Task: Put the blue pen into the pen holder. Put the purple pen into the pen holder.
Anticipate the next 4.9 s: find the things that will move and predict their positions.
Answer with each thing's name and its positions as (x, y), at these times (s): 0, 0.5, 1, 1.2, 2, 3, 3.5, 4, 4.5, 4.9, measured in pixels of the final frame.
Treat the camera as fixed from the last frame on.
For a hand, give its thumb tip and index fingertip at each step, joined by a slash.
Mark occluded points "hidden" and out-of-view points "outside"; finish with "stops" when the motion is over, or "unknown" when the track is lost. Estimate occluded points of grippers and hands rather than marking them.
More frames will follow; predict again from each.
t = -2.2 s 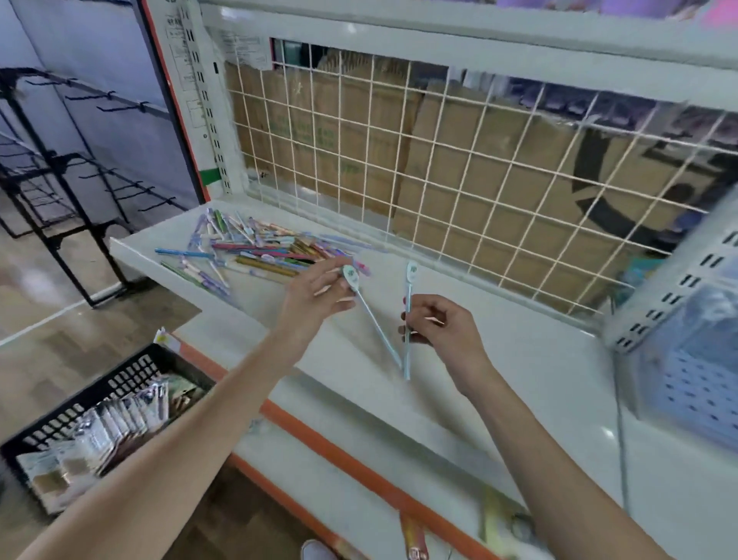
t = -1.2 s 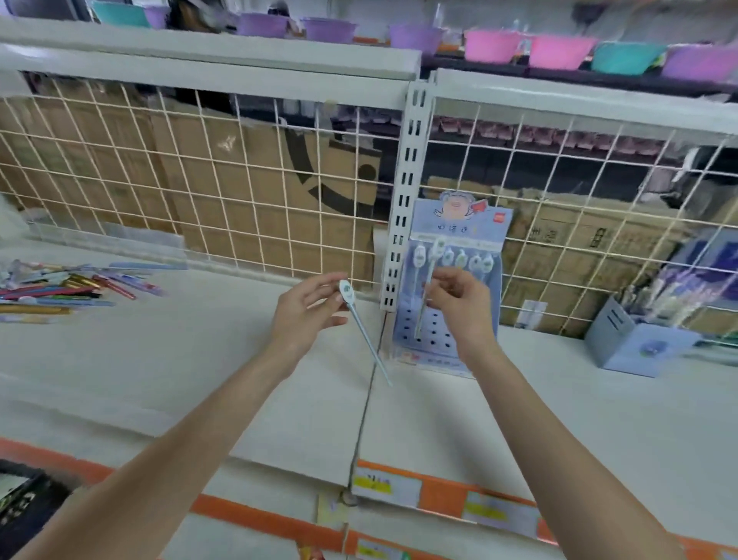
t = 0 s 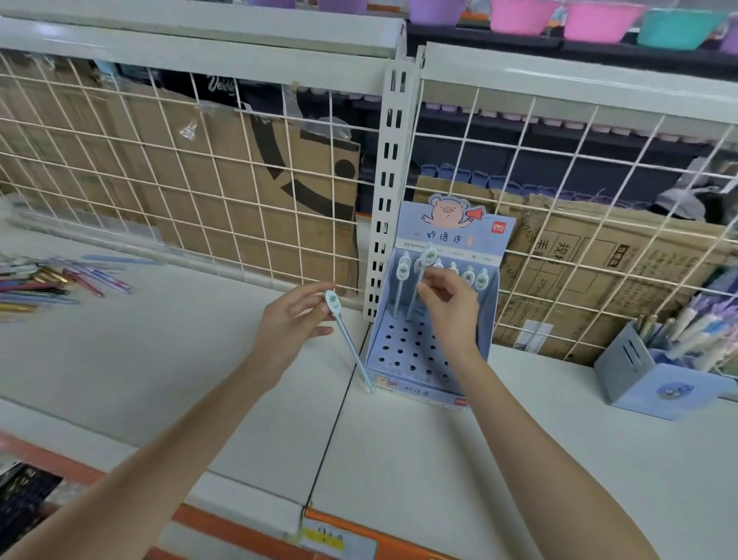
light blue pen with oval top: (349, 339) (360, 335) (352, 342) (352, 343) (383, 336) (442, 289) (429, 293) stops
left hand: (329, 304)/(334, 286) (341, 299)/(348, 281) (332, 305)/(339, 285) (331, 303)/(338, 283) (365, 294)/(377, 273) (396, 374)/(400, 340) (396, 374)/(396, 344) (395, 381)/(406, 343) (184, 349)/(195, 336) outside/(9, 339)
right hand: (422, 287)/(421, 275) (416, 296)/(416, 287) (418, 295)/(420, 288) (418, 303)/(419, 296) (389, 341)/(383, 329) (441, 296)/(442, 289) (429, 309)/(430, 306) (432, 317)/(437, 299) (285, 335)/(262, 314) (137, 327)/(118, 316)

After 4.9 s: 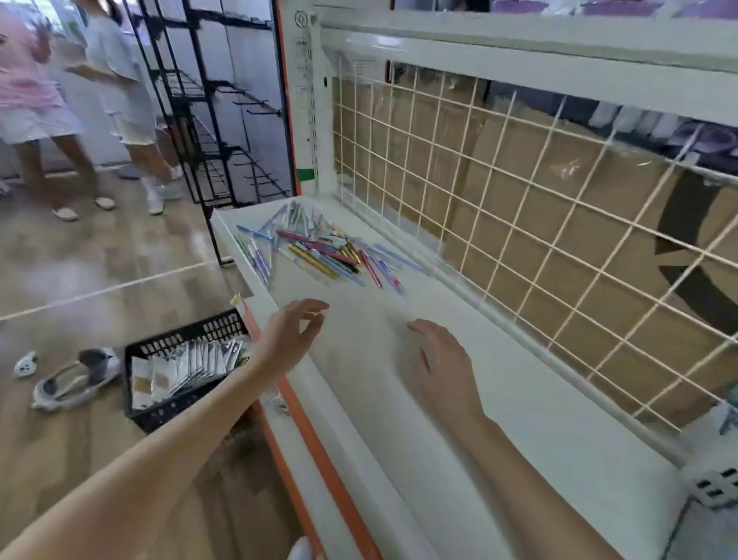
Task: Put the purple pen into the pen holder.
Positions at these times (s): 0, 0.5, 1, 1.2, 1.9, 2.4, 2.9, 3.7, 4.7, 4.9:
purple pen with oval top: hidden hidden hidden (333, 267) (547, 333) outside outside outside outside outside
white and orange pen with blue top: hidden hidden (276, 242) (282, 245) (492, 321) outside outside outside outside outside
left hand: (319, 317)/(329, 307) (271, 249)/(276, 245) (279, 254)/(277, 243) (289, 251)/(280, 242) (495, 337)/(495, 312) outside outside outside outside outside
right hand: (425, 352)/(409, 329) (344, 273)/(341, 260) (343, 273)/(338, 261) (343, 274)/(340, 262) (540, 368)/(541, 348) outside outside outside outside outside

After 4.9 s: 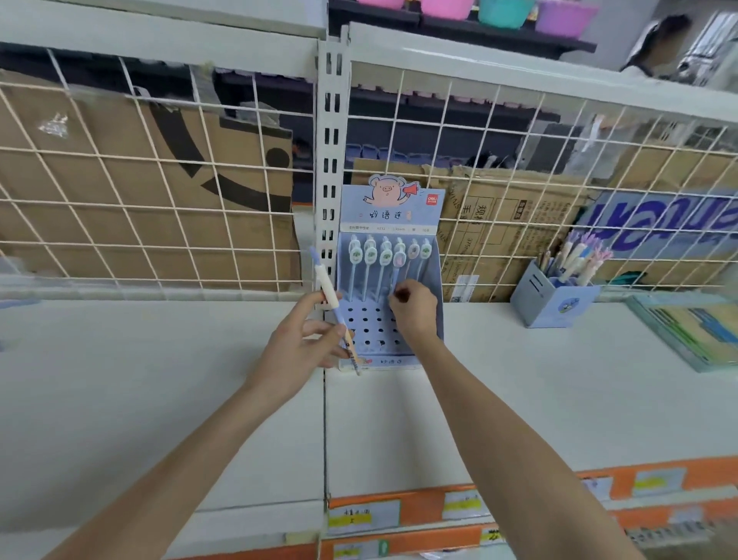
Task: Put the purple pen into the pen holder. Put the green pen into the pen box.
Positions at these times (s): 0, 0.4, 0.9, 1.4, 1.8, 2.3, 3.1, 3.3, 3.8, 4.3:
white and orange pen with blue top: (336, 311) (356, 322) (439, 305) (621, 298) (640, 280) (597, 262) hidden hidden hidden hidden
left hand: (346, 324)/(344, 296) (366, 335)/(365, 307) (447, 319)/(434, 290) (596, 315)/(587, 287) (570, 324)/(560, 289) (543, 319)/(547, 284) (498, 345)/(501, 307) (413, 387)/(406, 347) outside outside
right hand: (395, 296)/(392, 300) (399, 297)/(395, 303) (433, 296)/(420, 289) (630, 272)/(625, 261) (654, 256)/(656, 244) (604, 243)/(609, 225) (539, 298)/(539, 258) (441, 346)/(423, 309) outside outside

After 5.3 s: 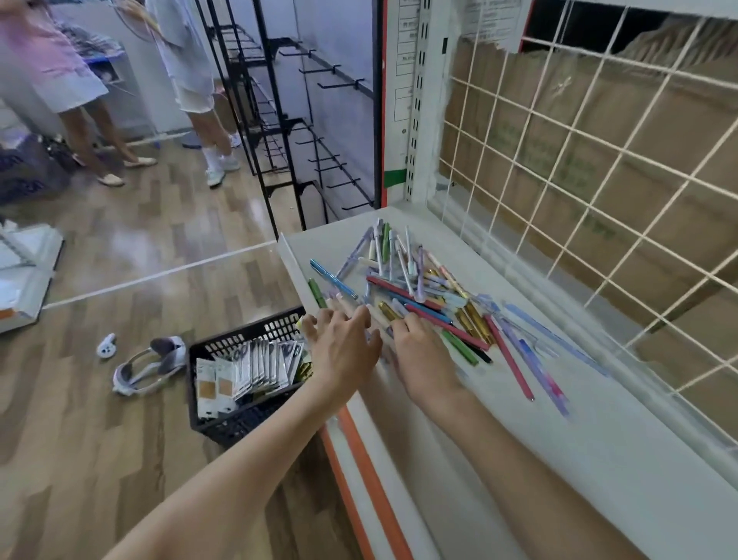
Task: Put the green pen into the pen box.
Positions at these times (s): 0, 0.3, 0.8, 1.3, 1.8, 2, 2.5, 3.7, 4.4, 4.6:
white and purple pen with purple top: hidden (371, 343) (406, 421) outside hidden hidden hidden hidden hidden hidden
white and orange pen with blue top: hidden (403, 349) (481, 418) outside hidden hidden hidden hidden hidden hidden
left hand: (376, 324)/(363, 319) (373, 345)/(366, 325) (401, 445)/(411, 432) outside unknown
right hand: (394, 339)/(389, 316) (400, 340)/(403, 334) (485, 441)/(473, 415) outside unknown

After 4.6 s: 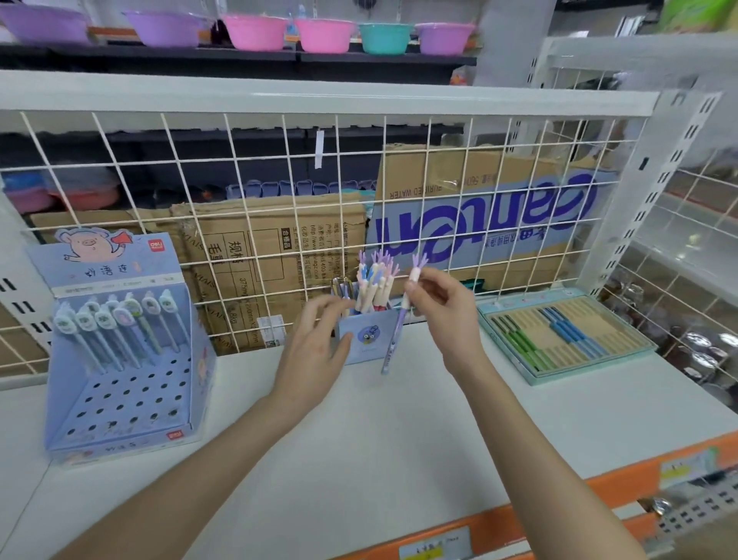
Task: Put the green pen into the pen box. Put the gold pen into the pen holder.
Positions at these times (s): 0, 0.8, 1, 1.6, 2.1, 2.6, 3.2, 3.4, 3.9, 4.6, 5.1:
white and purple pen with purple top: (402, 314) (382, 271) (377, 269) hidden hidden hidden hidden hidden hidden hidden hidden
left hand: (348, 330)/(350, 303) (352, 354)/(356, 304) (352, 358)/(355, 306) (331, 360)/(345, 315) (84, 444)/(80, 408) outside outside outside outside outside outside
right hand: (407, 286)/(405, 276) (384, 253)/(388, 233) (378, 255)/(378, 233) (409, 246)/(391, 228) (136, 398)/(113, 361) outside outside outside outside outside outside

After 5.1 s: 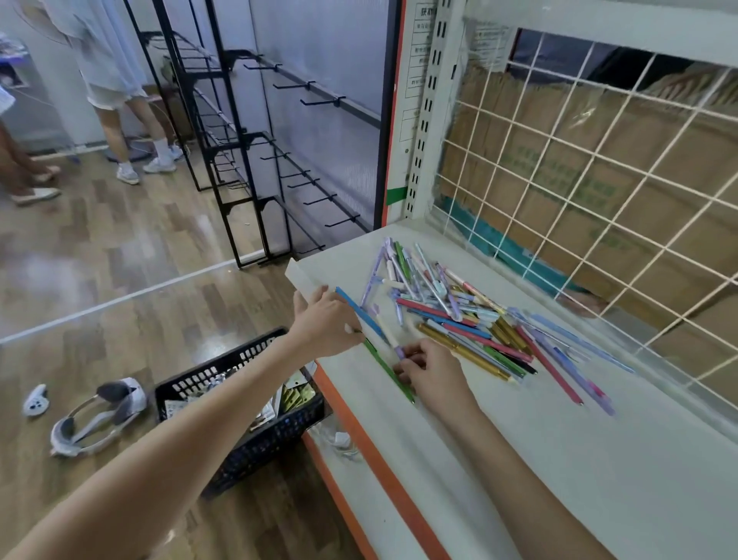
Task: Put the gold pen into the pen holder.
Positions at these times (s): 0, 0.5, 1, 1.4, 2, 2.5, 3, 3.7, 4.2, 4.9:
white and purple pen with purple top: (402, 354) (402, 353) (444, 338) (547, 401) outside hidden hidden hidden hidden hidden
metallic green pen: (385, 366) (391, 368) (409, 335) (510, 381) outside hidden hidden hidden hidden hidden
left hand: (360, 331)/(357, 329) (372, 327)/(369, 324) (399, 297)/(405, 289) (502, 341)/(514, 325) outside unknown
right hand: (399, 356)/(396, 355) (401, 360)/(400, 359) (440, 349)/(441, 341) (535, 414)/(541, 391) outside unknown

